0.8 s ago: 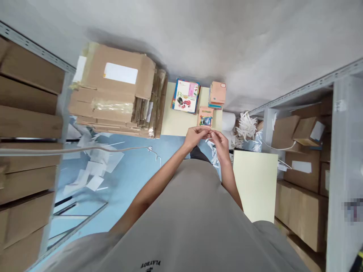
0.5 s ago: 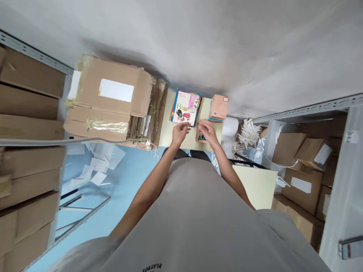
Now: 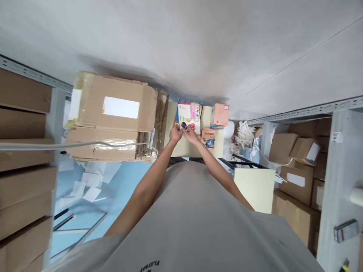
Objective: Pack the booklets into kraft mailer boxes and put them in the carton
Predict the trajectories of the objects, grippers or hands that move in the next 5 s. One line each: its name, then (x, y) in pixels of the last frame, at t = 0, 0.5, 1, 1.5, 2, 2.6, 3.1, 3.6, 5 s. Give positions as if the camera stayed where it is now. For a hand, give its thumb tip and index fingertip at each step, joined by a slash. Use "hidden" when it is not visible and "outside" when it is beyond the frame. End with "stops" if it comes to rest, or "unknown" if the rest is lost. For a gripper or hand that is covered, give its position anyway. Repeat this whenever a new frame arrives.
white and pink Beauty booklet: (189, 119) (188, 114) (155, 109) (172, 116) (241, 169) (287, 216) (294, 232) (300, 230) (316, 251)
left hand: (183, 129)/(182, 126) (175, 123)/(178, 121) (135, 120)/(138, 116) (151, 129)/(153, 122) (234, 174)/(229, 170) (289, 229)/(280, 220) (300, 238)/(289, 220) (297, 248)/(292, 234) (322, 258)/(307, 233)

